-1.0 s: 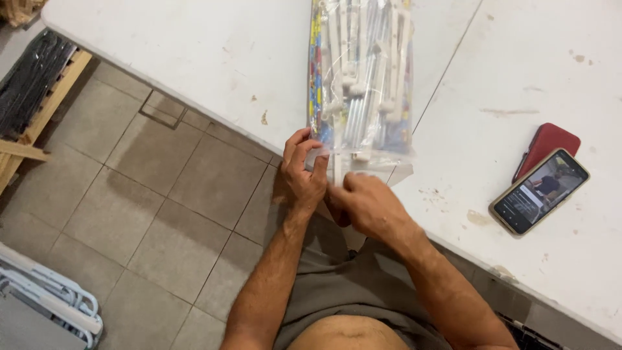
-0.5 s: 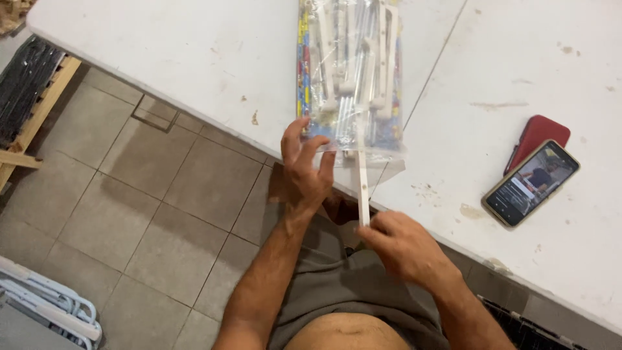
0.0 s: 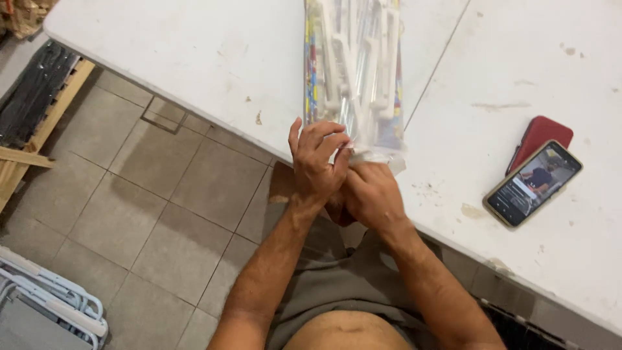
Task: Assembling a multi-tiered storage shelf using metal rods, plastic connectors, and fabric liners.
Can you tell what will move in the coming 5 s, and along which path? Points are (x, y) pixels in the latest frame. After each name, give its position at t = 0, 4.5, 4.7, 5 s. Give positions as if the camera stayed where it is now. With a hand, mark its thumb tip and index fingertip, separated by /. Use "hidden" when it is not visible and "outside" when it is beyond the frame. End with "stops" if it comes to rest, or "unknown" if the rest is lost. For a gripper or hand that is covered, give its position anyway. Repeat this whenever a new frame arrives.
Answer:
clear bag of parts with colorful liners: (354, 80) hidden hidden outside
left hand: (355, 145)/(348, 145) (366, 214)/(368, 206) (360, 234)/(359, 228) (362, 230)/(362, 229)

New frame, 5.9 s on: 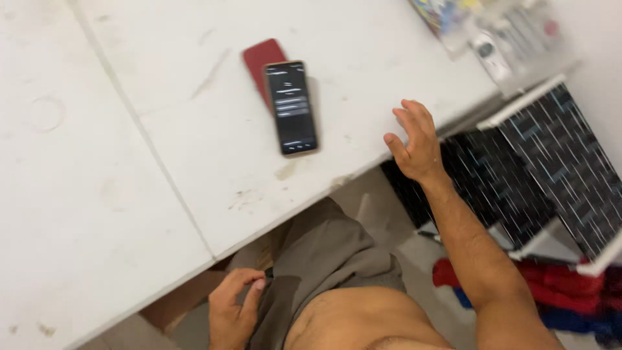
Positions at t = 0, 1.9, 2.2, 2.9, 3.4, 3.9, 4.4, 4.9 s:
black patterned multi-tier shelf: (520, 185) hidden hidden outside hidden outside outside outside
fabric shelf tier with white end connectors: hidden hidden hidden hidden (128, 66) (130, 95) (126, 122) (133, 122)
small black patterned fabric side liner: hidden hidden hidden (175, 46) (88, 213) (138, 197) (151, 214) (151, 213)
left hand: (261, 280)/(265, 279) (310, 322)/(314, 317) (237, 281)/(212, 248) outside outside (103, 243)/(108, 244) (110, 243)/(109, 251) (111, 242)/(108, 248)

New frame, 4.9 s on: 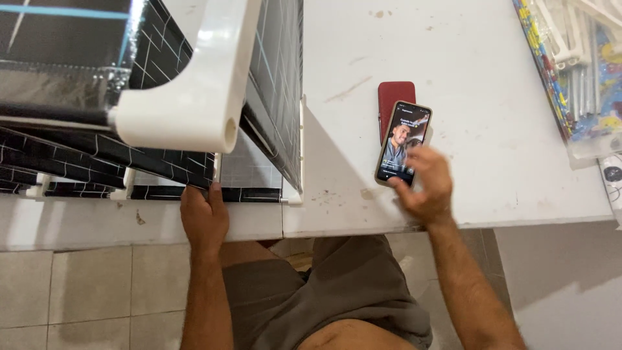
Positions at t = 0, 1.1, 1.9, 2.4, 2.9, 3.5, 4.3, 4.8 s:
black patterned multi-tier shelf: (155, 107) (156, 121) (109, 162) (124, 139) (117, 150) (120, 166) (111, 170) (93, 263)
fabric shelf tier with white end connectors: (275, 102) (261, 116) (283, 127) (298, 122) (294, 117) (300, 138) (282, 140) (269, 186)
small black patterned fabric side liner: (251, 177) hidden (209, 200) hidden hidden hidden hidden (115, 280)
left hand: (215, 185)/(210, 188) (285, 220)/(282, 214) (258, 267)/(252, 243) (259, 229)/(250, 205) (248, 210)/(220, 214) (245, 259)/(219, 263) (237, 257)/(216, 252) (155, 235)/(143, 197)
right hand: (385, 181)/(400, 163) (284, 213)/(300, 205) (295, 259)/(284, 155) (289, 231)/(294, 148) (243, 235)/(271, 205) (244, 273)/(280, 258) (261, 288)/(248, 259) (257, 349)/(230, 321)

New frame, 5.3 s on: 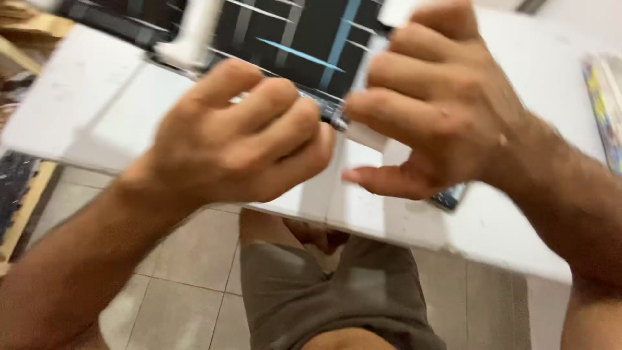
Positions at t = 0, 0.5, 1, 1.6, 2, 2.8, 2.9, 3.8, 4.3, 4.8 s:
black patterned multi-tier shelf: (214, 39) outside (223, 38) (213, 67) (209, 65) (182, 83) (179, 76) (181, 81) (168, 82) (139, 82)
fabric shelf tier with white end connectors: (389, 78) (463, 25) (432, 97) (432, 114) (405, 107) (364, 97) (363, 82) (379, 91) (377, 91) (420, 88)
small black patterned fabric side liner: (296, 44) outside outside outside outside (341, 8) outside (341, 9) (339, 17) hidden
left hand: (328, 140)/(308, 136) (342, 144)/(305, 166) (288, 5)/(256, 66) (314, 235)/(310, 217) (312, 227)/(306, 231) (313, 179)/(300, 175) (313, 171)/(307, 170) (322, 173)/(305, 168) (291, 121)/(265, 111) unknown
right hand: (349, 167)/(367, 117) (351, 168)/(377, 167) (390, 105)/(368, 91) outside unknown

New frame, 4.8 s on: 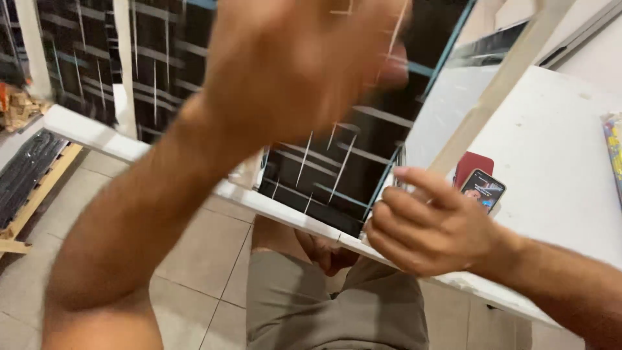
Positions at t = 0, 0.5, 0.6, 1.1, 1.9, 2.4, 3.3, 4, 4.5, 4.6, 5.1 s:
black patterned multi-tier shelf: (204, 87) (241, 24) (242, 5) (234, 8) (293, 61) (232, 74) (226, 86) (172, 99) (149, 89) (147, 88) (138, 89)
fabric shelf tier with white end connectors: (457, 122) (472, 92) (495, 66) (477, 85) (603, 152) (555, 145) (539, 145) stops
small black patterned fabric side liner: hidden hidden hidden (352, 138) (358, 145) (330, 146) (327, 152) (322, 168) (322, 151) (344, 156) (361, 136)
short metal rod: hidden hidden hidden (374, 99) (385, 112) (353, 113) (356, 119) (317, 147) (284, 170) (284, 169) (266, 175)
short metal rod: hidden hidden hidden (339, 178) (342, 181) (316, 181) (312, 187) (331, 149) (279, 127) (275, 127) (253, 132)
right hand: (366, 216)/(379, 219) (408, 168)/(448, 138) (416, 110)/(470, 137) (477, 137)/(446, 77) (562, 170)/(553, 181) (514, 198)/(510, 173) (362, 182)/(347, 142) (333, 175)/(336, 184) (333, 156)/(337, 167) (357, 153)/(360, 165) (374, 128)/(389, 121)

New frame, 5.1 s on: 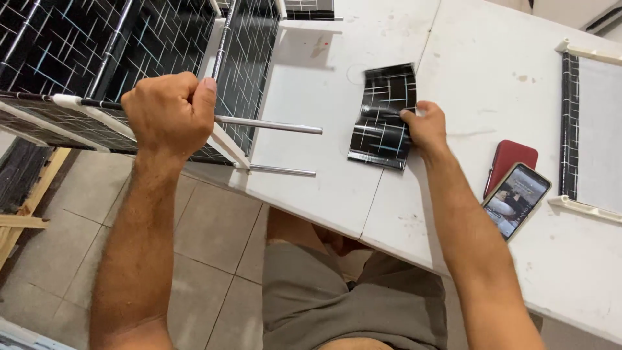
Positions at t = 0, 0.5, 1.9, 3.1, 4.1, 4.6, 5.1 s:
black patterned multi-tier shelf: (131, 78) (168, 76) (123, 118) (159, 105) (229, 139) (209, 143) (206, 137)
small black patterned fabric side liner: (384, 117) (375, 95) (371, 69) stops
short metal rod: (283, 171) (281, 169) (287, 183) (318, 183) (495, 194) hidden hidden
short metal rod: (267, 124) (263, 123) (287, 131) (332, 79) (334, 140) (335, 132) (335, 134)
left hand: (209, 76)/(191, 112) (203, 74)/(181, 112) (263, 178)/(245, 175) (274, 150)/(264, 153) (306, 150)/(287, 133) (313, 143)/(295, 134) (316, 140)/(298, 128)
right hand: (399, 109)/(416, 100) (356, 146)/(369, 125) (296, 186)/(301, 184) (321, 184)/(326, 180) (351, 149)/(371, 144) (318, 144)/(347, 148) (327, 137)/(355, 160)

